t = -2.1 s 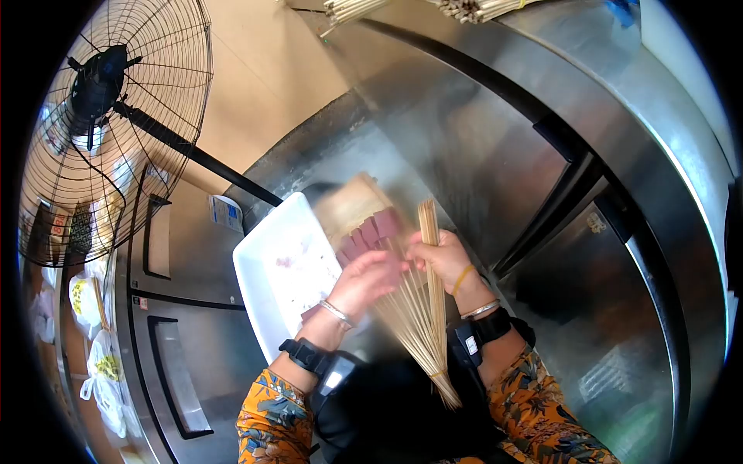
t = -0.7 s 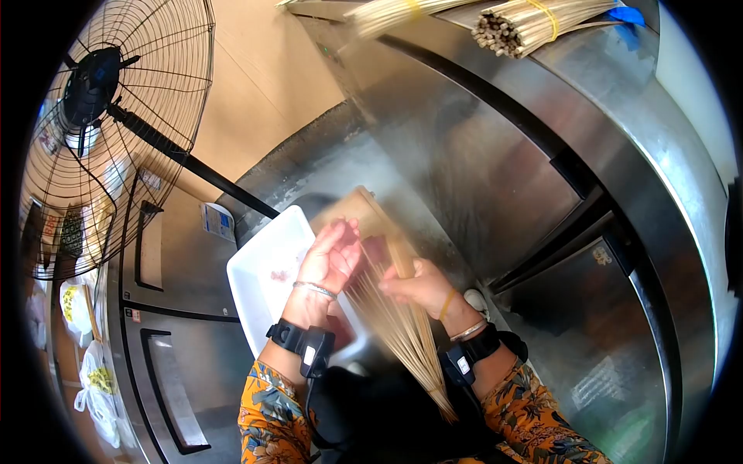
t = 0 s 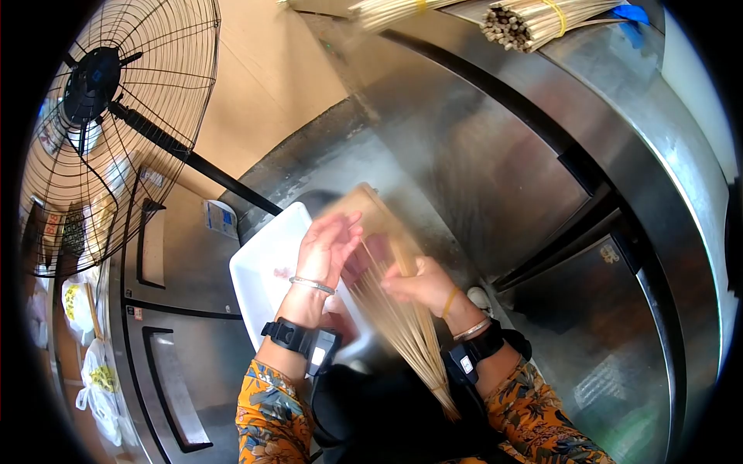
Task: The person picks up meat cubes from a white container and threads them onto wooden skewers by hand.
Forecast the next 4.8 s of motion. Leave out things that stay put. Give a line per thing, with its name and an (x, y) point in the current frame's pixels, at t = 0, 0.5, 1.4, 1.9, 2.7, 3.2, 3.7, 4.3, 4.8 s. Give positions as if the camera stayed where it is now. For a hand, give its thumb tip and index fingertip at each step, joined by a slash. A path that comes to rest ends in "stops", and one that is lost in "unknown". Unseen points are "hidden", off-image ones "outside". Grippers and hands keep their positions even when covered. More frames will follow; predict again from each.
dark red meat cube: (341, 231) (340, 231) (343, 234) (344, 236) (354, 239) (367, 251) (374, 243) stops
left hand: (340, 222)/(346, 211) (342, 234)/(339, 216) (334, 223)/(344, 213) (341, 224)/(345, 213) (352, 227)/(353, 212) (363, 241)/(364, 227) (295, 304)/(293, 297) (323, 343)/(316, 326) (316, 335)/(314, 323)
right hand: (385, 284)/(387, 283) (387, 280)/(389, 279) (384, 283)/(387, 281) (382, 285)/(384, 284) (382, 284)/(386, 283) (383, 282)/(388, 280) (397, 260)/(400, 250) (392, 261)/(391, 260) (389, 266)/(388, 257)

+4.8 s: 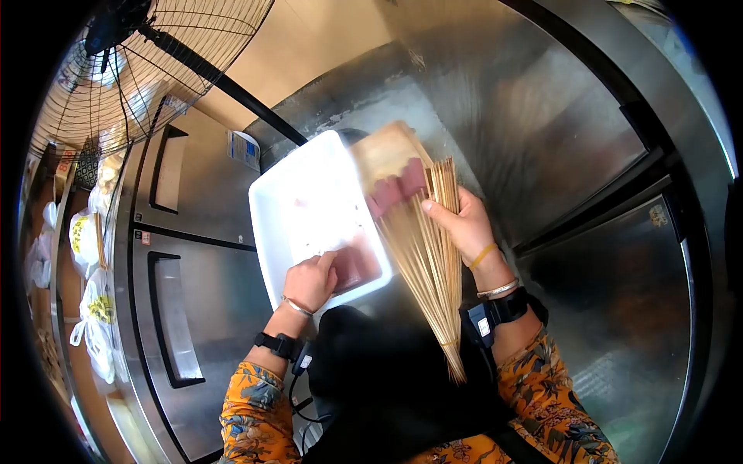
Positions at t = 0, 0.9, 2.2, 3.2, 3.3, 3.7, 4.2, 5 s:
dark red meat cube: (337, 267) (318, 261) (373, 165) (415, 178) stops
dark red meat cube: hidden hidden hidden hidden (332, 270) (337, 270) (343, 204) (381, 163)
left hand: (332, 271)/(333, 257) (325, 264)/(324, 252) (379, 161)/(376, 144) (353, 194)/(344, 172) (325, 224)/(318, 217) (341, 283)/(331, 270) (333, 213)/(339, 199) (383, 156)/(384, 145)
right hand: (427, 204)/(427, 194) (420, 213)/(422, 214) (413, 220)/(413, 223) (424, 208)/(427, 201) (429, 205)/(431, 191) (429, 199)/(427, 195) (426, 199)/(425, 191) (425, 207)/(426, 195)

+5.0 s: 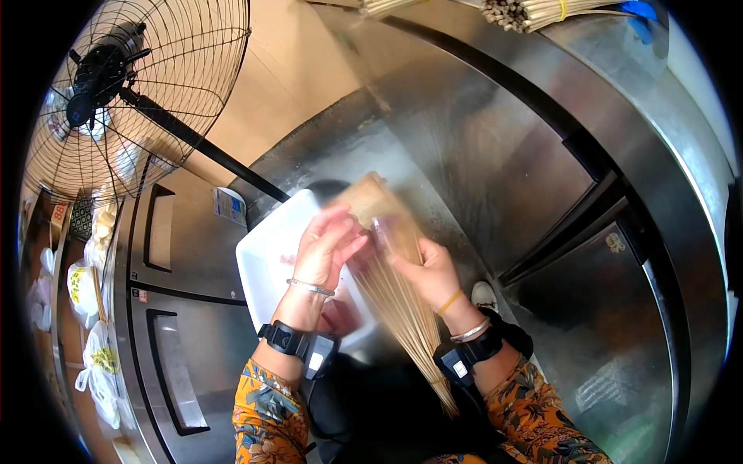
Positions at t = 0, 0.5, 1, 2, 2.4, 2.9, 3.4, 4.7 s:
dark red meat cube: (345, 227) (351, 222) (346, 236) (341, 228) (348, 230) (363, 240) (372, 251) (370, 246)
left hand: (347, 219)/(348, 208) (349, 215)/(352, 204) (347, 239)/(347, 224) (335, 218)/(336, 212) (346, 224)/(343, 213) (361, 237)/(357, 222) (370, 249)/(368, 231) (309, 327)/(313, 313)
right hand: (394, 260)/(394, 248) (387, 268)/(387, 264) (391, 270)/(391, 268) (382, 278)/(381, 274) (383, 275)/(383, 273) (383, 272)/(383, 270) (384, 268)/(385, 265) (392, 270)/(393, 266)

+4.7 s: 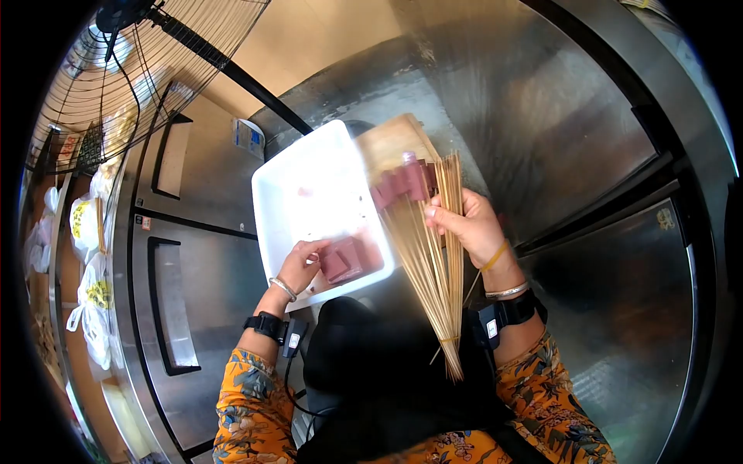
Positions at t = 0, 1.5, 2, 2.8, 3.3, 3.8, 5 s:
dark red meat cube: (318, 254) (381, 162) (388, 163) (402, 169) (415, 179) (420, 173) (414, 176)
left hand: (321, 265)/(327, 251) (369, 153)/(380, 146) (384, 152)/(383, 141) (407, 184)/(401, 156) (387, 188)/(377, 155) (341, 272)/(338, 259) (341, 255)/(337, 247)
right hand: (430, 210)/(432, 206) (422, 219)/(425, 213) (418, 218)/(423, 213) (420, 213)/(421, 212) (426, 206)/(429, 200) (438, 200)/(437, 190) (428, 206)/(428, 196)

